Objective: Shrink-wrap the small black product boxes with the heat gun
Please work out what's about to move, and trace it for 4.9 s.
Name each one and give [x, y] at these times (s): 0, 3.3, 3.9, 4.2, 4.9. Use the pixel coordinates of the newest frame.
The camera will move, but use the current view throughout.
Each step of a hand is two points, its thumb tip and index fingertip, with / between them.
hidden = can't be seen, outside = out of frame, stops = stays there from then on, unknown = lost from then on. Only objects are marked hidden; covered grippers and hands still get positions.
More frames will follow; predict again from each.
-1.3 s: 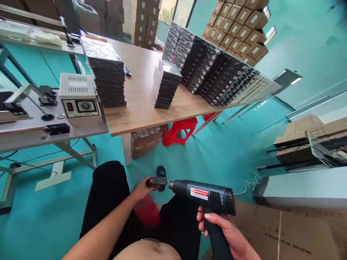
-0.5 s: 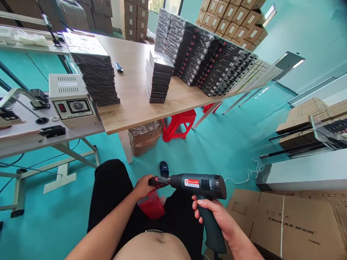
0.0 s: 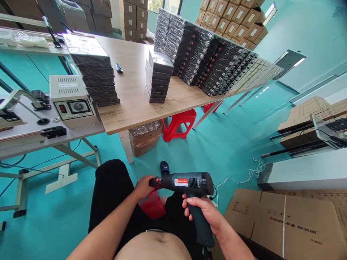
small black product box in plastic film: [155, 183] [145, 177] [147, 176] [145, 172] [144, 170]
dark heat gun with red label: [190, 188] [185, 177] [181, 169] [177, 178] [188, 188]
left hand: [157, 188]/[157, 181] [141, 166]/[147, 169] [142, 166]/[150, 171] [141, 166]/[148, 168] [137, 165]/[148, 165]
right hand: [189, 199]/[184, 197] [182, 189]/[177, 188] [179, 178]/[175, 178] [177, 188]/[173, 186] [189, 198]/[182, 196]

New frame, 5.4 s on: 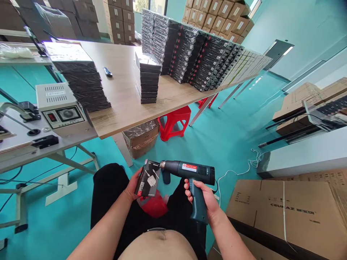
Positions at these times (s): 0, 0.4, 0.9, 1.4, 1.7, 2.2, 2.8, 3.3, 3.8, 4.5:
dark heat gun with red label: [193, 176] [183, 173] [171, 188] [174, 175] [173, 173] [180, 164] [181, 188] [180, 172] [184, 162] [180, 179]
right hand: [193, 181]/[187, 181] [182, 182]/[176, 182] [174, 200]/[172, 201] [174, 189]/[172, 190] [173, 188]/[169, 188] [176, 173]/[172, 172] [185, 199]/[179, 197] [178, 187]/[173, 185] [181, 175]/[178, 174] [180, 193]/[177, 192]

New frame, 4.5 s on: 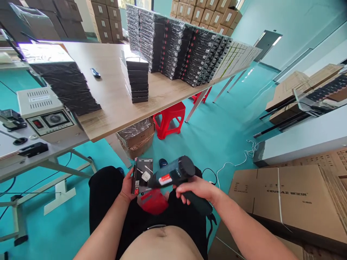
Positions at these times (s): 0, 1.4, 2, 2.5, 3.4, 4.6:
small black product box in plastic film: [143, 176] [140, 174] stops
dark heat gun with red label: [176, 176] [180, 181] [180, 178] [168, 182] [184, 178] [189, 185]
left hand: [136, 169]/[145, 169] [134, 167]/[141, 168] [134, 167]/[138, 167] [132, 167]/[137, 168] [131, 168]/[137, 168] [136, 177]/[137, 172]
right hand: [177, 188]/[174, 188] [180, 192]/[174, 191] [175, 192]/[170, 191] [170, 195]/[166, 195] [178, 187]/[174, 187] [189, 195]/[182, 194]

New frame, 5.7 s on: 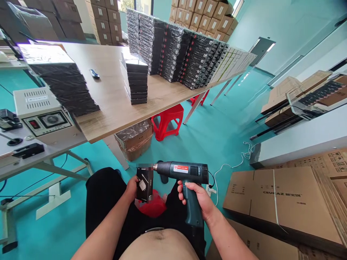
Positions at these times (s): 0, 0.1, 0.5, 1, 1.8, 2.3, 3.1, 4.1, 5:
small black product box in plastic film: [144, 183] [144, 183] [144, 184] [140, 179] [134, 175] [140, 176] stops
dark heat gun with red label: [187, 176] [187, 176] [185, 173] [176, 194] [178, 191] [192, 179] [181, 169] [180, 167] [181, 161]
left hand: [141, 180]/[141, 177] [141, 180]/[141, 177] [141, 178]/[142, 177] [137, 176]/[138, 174] [128, 173]/[132, 171] [133, 170]/[145, 167] [139, 171]/[150, 173] [136, 171]/[143, 172] [135, 172]/[142, 173]
right hand: [187, 183]/[179, 183] [187, 183]/[180, 182] [184, 179]/[178, 179] [178, 208]/[173, 206] [179, 207]/[173, 205] [192, 182]/[186, 182] [180, 175]/[174, 175] [175, 174]/[172, 174] [179, 172]/[175, 172]

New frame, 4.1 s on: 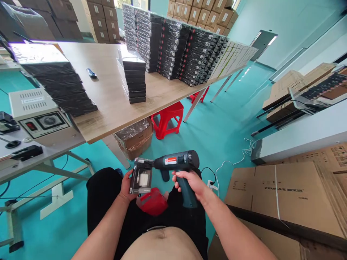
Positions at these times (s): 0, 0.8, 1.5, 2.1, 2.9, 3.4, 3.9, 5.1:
dark heat gun with red label: [180, 165] [181, 160] [176, 169] [185, 176] [179, 175] [188, 177] [184, 177] [184, 188]
right hand: [176, 173]/[172, 173] [179, 170]/[175, 171] [177, 181]/[174, 181] [185, 186]/[178, 186] [175, 187]/[171, 186] [187, 185]/[181, 184] [184, 184]/[178, 183] [186, 196]/[179, 195]

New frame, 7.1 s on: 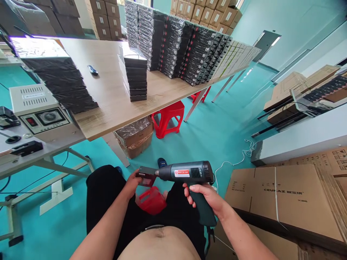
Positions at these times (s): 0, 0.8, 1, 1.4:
small black product box in plastic film: [146, 176] [139, 172] [147, 178] [149, 173]
dark heat gun with red label: [190, 177] [192, 183] [195, 179] [197, 176]
left hand: [143, 180]/[145, 173] [132, 166]/[144, 167] [147, 175]/[147, 172] [145, 178]/[147, 172]
right hand: [190, 185]/[184, 184] [192, 194]/[185, 193] [196, 187]/[189, 186] [198, 183]/[191, 182]

